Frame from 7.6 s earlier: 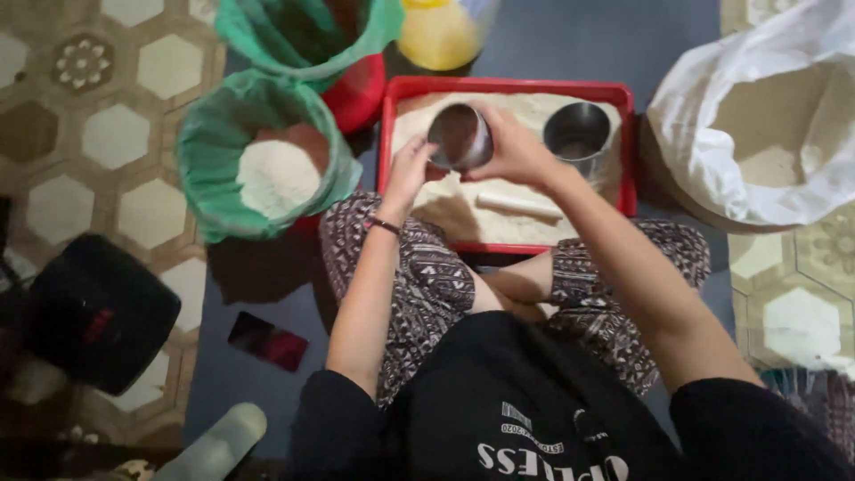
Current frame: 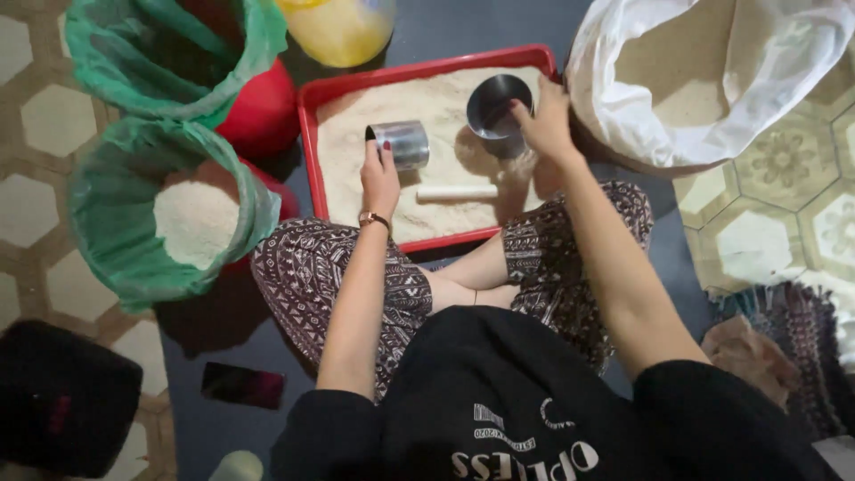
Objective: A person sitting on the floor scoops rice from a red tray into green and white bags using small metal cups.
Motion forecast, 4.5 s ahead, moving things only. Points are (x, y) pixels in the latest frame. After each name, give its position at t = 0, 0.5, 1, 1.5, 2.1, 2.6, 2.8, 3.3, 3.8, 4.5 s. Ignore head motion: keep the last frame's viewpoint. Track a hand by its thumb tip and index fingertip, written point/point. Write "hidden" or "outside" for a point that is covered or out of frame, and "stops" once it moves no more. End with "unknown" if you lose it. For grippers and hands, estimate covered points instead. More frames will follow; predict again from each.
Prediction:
small steel cup: (398, 146) (412, 152) (393, 149) (422, 159) (447, 161) (436, 156) (436, 156) (436, 156) (436, 156) (430, 169)
large dark steel cup: (500, 112) (485, 138) (519, 115) (484, 142) (506, 109) (474, 95) (496, 106) (502, 129) stops
white cylindrical leveling stick: (457, 194) (457, 194) (457, 194) (457, 194) (457, 194) (457, 194) (457, 194) (456, 200) (430, 162) (460, 215)
left hand: (387, 150)/(387, 139) (410, 151)/(397, 142) (392, 151)/(380, 142) (419, 163)/(406, 149) (461, 183)/(461, 174) (470, 200)/(472, 187) (467, 201)/(466, 191) (457, 194)/(454, 179) (399, 165)/(390, 167) (413, 179)/(406, 162)
right hand: (520, 104)/(539, 80) (464, 156)/(507, 110) (489, 147)/(539, 97) (464, 167)/(504, 121) (480, 152)/(526, 92) (474, 152)/(477, 96) (488, 119)/(527, 83) (459, 192)/(459, 176) (443, 172)/(438, 156) (435, 202)/(441, 138)

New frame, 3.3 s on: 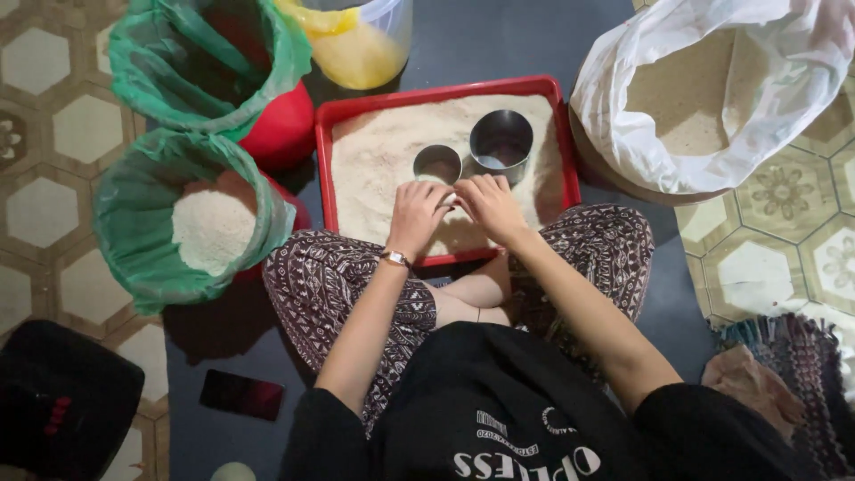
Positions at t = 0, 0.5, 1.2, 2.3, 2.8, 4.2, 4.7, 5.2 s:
small steel cup: (437, 166) (437, 166) (428, 177) (225, 143) (415, 134) (425, 151) stops
large dark steel cup: (501, 144) (501, 144) (501, 144) (501, 144) (501, 144) (501, 144) (501, 144) (481, 140)
white cylindrical leveling stick: (452, 199) (427, 167) (457, 224) stops
left hand: (453, 202)/(450, 187) (398, 172)/(389, 173) (411, 186)/(404, 170) (367, 178)/(377, 173) (389, 184)/(374, 170) (399, 177)/(392, 170) (410, 166)/(399, 157) (412, 166)/(403, 158)
right hand: (455, 199)/(455, 184) (440, 180)/(436, 164) (431, 208)/(439, 147) (203, 174)/(170, 165) (400, 161)/(426, 105) unknown

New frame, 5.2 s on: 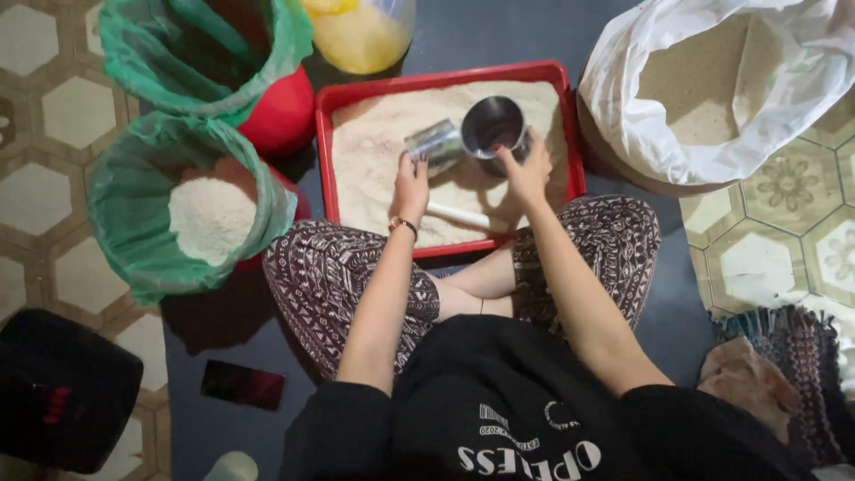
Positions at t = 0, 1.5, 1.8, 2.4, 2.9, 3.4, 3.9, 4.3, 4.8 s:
small steel cup: (434, 146) (447, 146) (437, 144) (444, 149) (444, 149) (444, 149) (437, 146) (419, 133) (188, 105)
large dark steel cup: (496, 132) (517, 143) (505, 113) (503, 91) (514, 142) (507, 143) stops
white cylindrical leveling stick: (464, 216) (464, 216) (464, 216) (478, 215) (473, 182) (450, 127) (447, 191) stops
left hand: (425, 158)/(416, 149) (460, 167)/(465, 158) (448, 164)/(452, 150) (465, 211)/(461, 199) (457, 184)/(461, 169) (413, 139)/(399, 128) (427, 151)/(417, 137) (390, 138)/(400, 134) (376, 141)/(387, 140)
right hand: (495, 145)/(530, 126) (507, 158)/(542, 119) (488, 159)/(509, 100) (488, 139)/(502, 75) (520, 140)/(566, 112) (463, 149)/(465, 130) (449, 200)/(461, 155) (430, 181)/(426, 102) (260, 80)/(132, 65)

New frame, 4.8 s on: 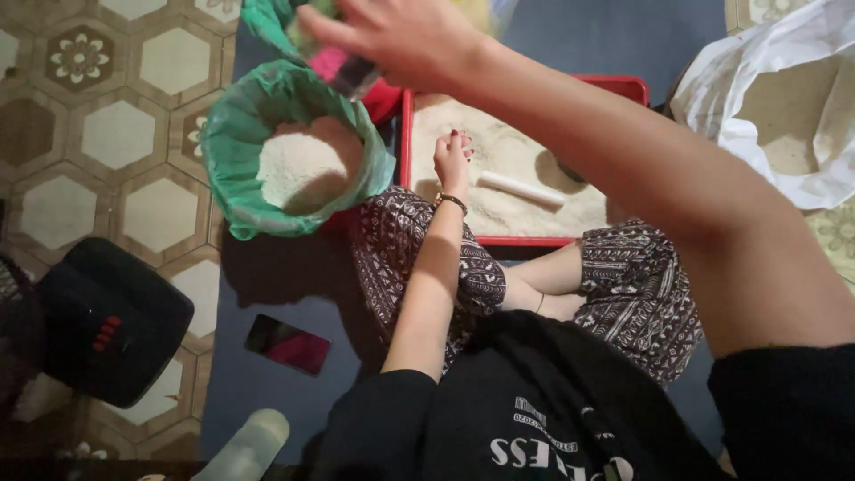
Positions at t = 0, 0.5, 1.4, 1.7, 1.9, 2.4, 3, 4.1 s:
small steel cup: (341, 56) (354, 31) (485, 129) (471, 138) (491, 139) (531, 139) (543, 134) (570, 142)
large dark steel cup: (572, 170) (572, 170) (581, 140) (568, 138) (568, 143) (578, 147) (560, 111) (581, 143)
white cylindrical leveling stick: (521, 190) (521, 190) (521, 190) (521, 190) (521, 190) (521, 190) (521, 190) (513, 134)
left hand: (454, 133)/(463, 134) (456, 137)/(462, 139) (460, 128)/(455, 125) (445, 136)/(435, 131) (465, 140)/(451, 132) (503, 149)/(491, 140) (530, 183)/(524, 168) (505, 140)/(508, 130)
right hand: (396, 48)/(305, 10) (400, 25)/outside (586, 140)/(627, 140) (563, 143)/(604, 133) (548, 151)/(596, 120) (558, 156)/(603, 131) (539, 156)/(567, 104) (581, 168)/(608, 156)

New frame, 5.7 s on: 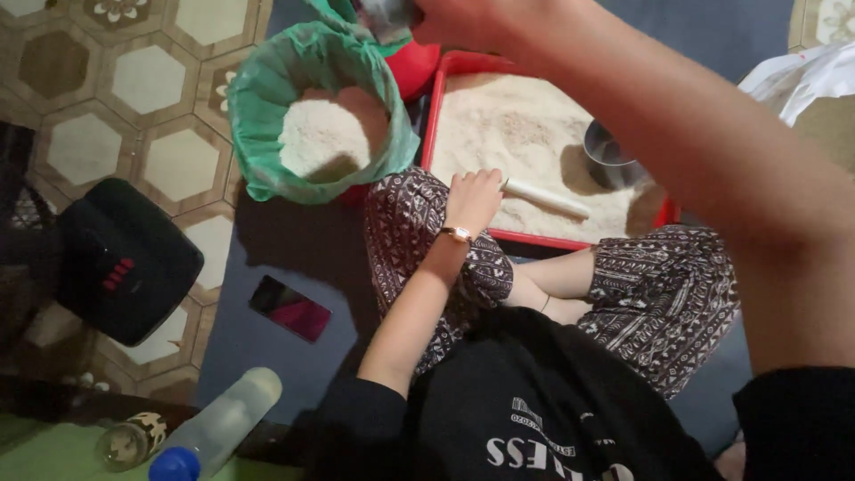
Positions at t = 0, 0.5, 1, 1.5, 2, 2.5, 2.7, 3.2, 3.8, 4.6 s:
small steel cup: (613, 155) (613, 155) (613, 155) (613, 155) hidden hidden hidden (494, 123) (497, 133) (520, 127)
large dark steel cup: (387, 16) (465, 60) (533, 99) (594, 133) (771, 110) (759, 105) (716, 94) (590, 147) (615, 144) (622, 158)
white cylindrical leveling stick: (541, 198) (539, 196) (543, 191) (572, 199) stops
left hand: (500, 191)/(493, 182) (499, 193)/(496, 184) (502, 177)/(500, 169) (569, 167)/(582, 155) (745, 161)/(756, 163) (750, 161)/(751, 154) (718, 149)/(709, 141) (506, 126)/(496, 114) (508, 137)/(495, 124) (533, 138)/(523, 130)

